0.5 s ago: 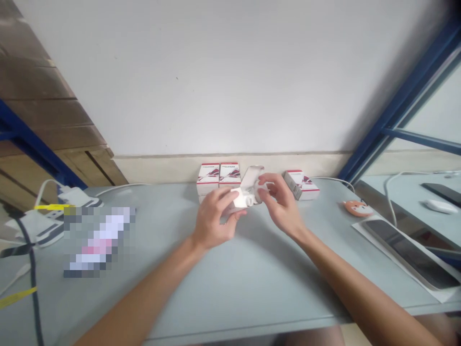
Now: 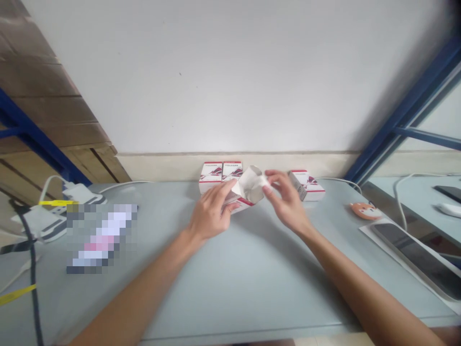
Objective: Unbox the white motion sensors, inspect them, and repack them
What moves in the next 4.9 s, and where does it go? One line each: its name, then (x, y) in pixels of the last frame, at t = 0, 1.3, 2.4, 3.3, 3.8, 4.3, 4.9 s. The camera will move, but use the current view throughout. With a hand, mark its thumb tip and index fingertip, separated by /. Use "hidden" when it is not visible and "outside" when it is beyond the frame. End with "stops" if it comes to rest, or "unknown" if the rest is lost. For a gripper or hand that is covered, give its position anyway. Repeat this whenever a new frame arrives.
red and white cardboard box: (241, 192) (236, 199) (245, 201) (241, 205) (247, 223) (220, 215) (220, 215)
white motion sensor: hidden hidden hidden (315, 186) (299, 192) (278, 201) (271, 217)
clear plastic bag: hidden hidden hidden (319, 184) (308, 191) (292, 199) (273, 206)
small white mounting piece: (264, 181) hidden hidden (277, 198) stops
left hand: (234, 201)/(238, 182) (230, 202)/(240, 186) (247, 208)/(253, 194) (237, 204)/(242, 190) (241, 210)/(250, 206) (270, 211)/(260, 190) (258, 214)/(277, 218)
right hand: (267, 185)/(268, 186) (274, 192)/(274, 194) (258, 193)/(258, 196) (316, 169)/(317, 173) unknown

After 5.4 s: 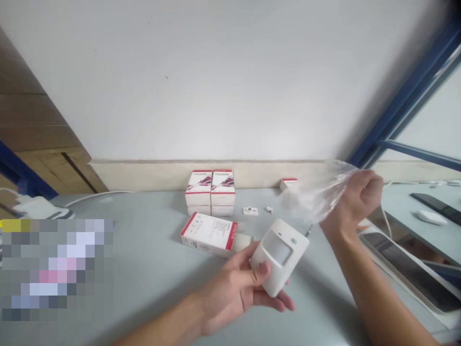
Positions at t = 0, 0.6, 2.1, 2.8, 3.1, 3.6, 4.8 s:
white motion sensor: (279, 256) (241, 228) (250, 243) (264, 267) (264, 267) (265, 267) (248, 248)
clear plastic bag: (317, 194) (267, 210) stops
left hand: (272, 262)/(281, 252) (227, 215)/(253, 218) (239, 236)/(265, 244) (252, 250)/(273, 278) (253, 248)/(275, 269) (258, 248)/(278, 263) (241, 226)/(258, 248)
right hand: (366, 170)/(353, 183) (287, 182)/(277, 185) (266, 194)/(258, 207) (322, 171)/(321, 177) (318, 172)/(316, 173) (320, 174)/(323, 178) (286, 184)/(283, 187)

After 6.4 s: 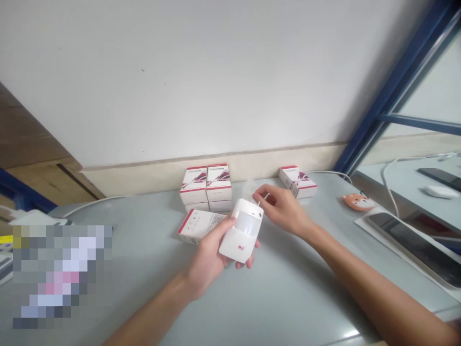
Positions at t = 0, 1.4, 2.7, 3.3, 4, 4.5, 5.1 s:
white motion sensor: (242, 231) (237, 221) (227, 202) (226, 203) (229, 203) (216, 200) (212, 202)
clear plastic bag: (251, 191) (239, 173) (230, 183) (227, 195) (229, 196) (210, 197) (210, 200)
left hand: (236, 214)/(254, 225) (235, 216)/(233, 203) (219, 210)/(220, 186) (227, 217)/(226, 196) (233, 223)/(229, 198) (220, 200)/(224, 193) (210, 195)/(217, 189)
right hand: (255, 196)/(256, 203) (250, 194)/(252, 192) (231, 222)/(229, 211) (236, 219)/(234, 205) (237, 225)/(230, 205) (246, 208)/(244, 192) (239, 208)/(239, 216)

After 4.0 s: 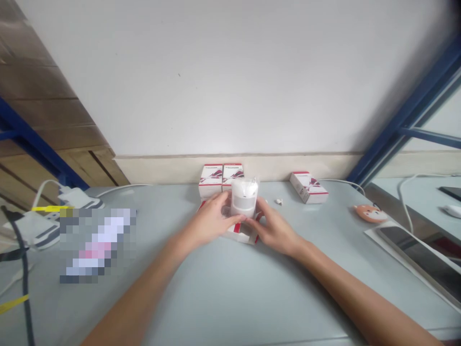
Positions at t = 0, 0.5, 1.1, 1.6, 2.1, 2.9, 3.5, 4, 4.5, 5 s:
white motion sensor: (243, 199) (234, 195) (230, 196) (232, 196) (245, 194) (245, 208) (250, 210) (253, 205) (243, 203) (237, 203)
clear plastic bag: (244, 193) (229, 191) (229, 194) (232, 195) (244, 192) (247, 208) (250, 210) (253, 205) (244, 203) (238, 203)
left hand: (247, 217)/(243, 195) (239, 194)/(241, 189) (229, 189)/(234, 185) (231, 191)/(231, 181) (256, 214)/(220, 173) (250, 210)/(246, 196) (240, 200)/(250, 191) (261, 220)/(256, 199) (232, 189)/(238, 204) (222, 183)/(233, 204)
right hand: (249, 221)/(244, 201) (260, 205)/(259, 191) (254, 204)/(252, 212) (267, 196)/(260, 186) (265, 196)/(264, 194) (264, 197)/(264, 205) (265, 198)/(265, 199) (266, 200)/(269, 201) (267, 196)/(270, 203) (261, 213)/(256, 205)

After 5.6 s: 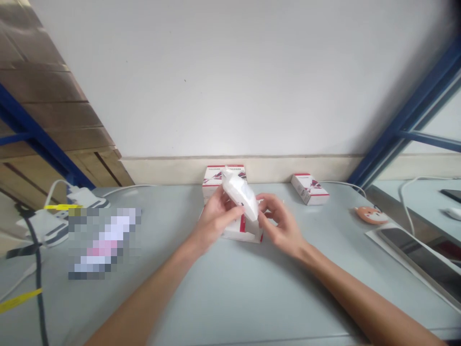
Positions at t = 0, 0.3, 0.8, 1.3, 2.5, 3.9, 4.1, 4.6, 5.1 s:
red and white cardboard box: (234, 229) (234, 229) (234, 229) (234, 229) (238, 213) (238, 206) (240, 207) (246, 212) (253, 222)
white motion sensor: (240, 196) (237, 199) (233, 203) (243, 207) (262, 195) (249, 195) (249, 198) (249, 206) (250, 215)
clear plastic bag: (239, 194) (236, 197) (233, 202) (243, 206) (262, 194) (249, 194) hidden hidden hidden
left hand: (246, 206)/(243, 191) (239, 207)/(240, 196) (231, 203)/(243, 208) (237, 201)/(250, 205) (253, 222)/(247, 190) (249, 212)/(239, 189) (249, 211)/(241, 192) (256, 226)/(243, 218) (267, 231)/(244, 192)
right hand: (258, 212)/(254, 202) (252, 221)/(249, 209) (243, 233)/(243, 223) (242, 237)/(256, 186) (255, 206)/(270, 177) (262, 205)/(256, 195) (256, 216)/(246, 206) (260, 214)/(262, 204) (282, 204)/(278, 186)

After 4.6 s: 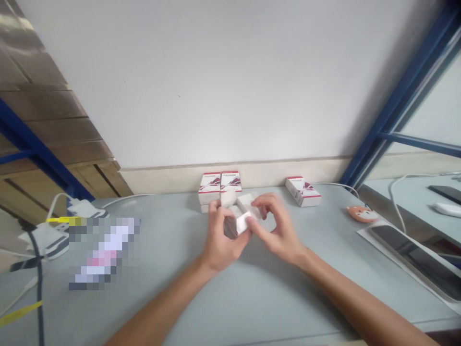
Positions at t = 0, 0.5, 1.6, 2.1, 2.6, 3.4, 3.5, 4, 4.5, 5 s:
red and white cardboard box: (238, 216) (245, 225) (251, 226) (246, 217) (244, 215) (258, 229) (257, 230) (250, 225) stops
white mounting bracket: hidden hidden hidden hidden hidden hidden hidden hidden (274, 181) (233, 209)
left hand: (249, 229)/(237, 222) (258, 234)/(236, 197) (262, 237)/(242, 206) (253, 226)/(242, 200) (251, 227)/(239, 200) (258, 238)/(260, 215) (256, 236)/(254, 214) (249, 228)/(237, 214) (251, 229)/(245, 213) (252, 231)/(248, 211)
right hand: (252, 218)/(254, 208) (271, 207)/(267, 190) (252, 227)/(245, 218) (244, 231)/(239, 205) (250, 217)/(248, 203) (271, 195)/(265, 197) (267, 203)/(265, 194) (261, 213)/(258, 203) (274, 193)/(270, 182) (247, 210)/(233, 201)

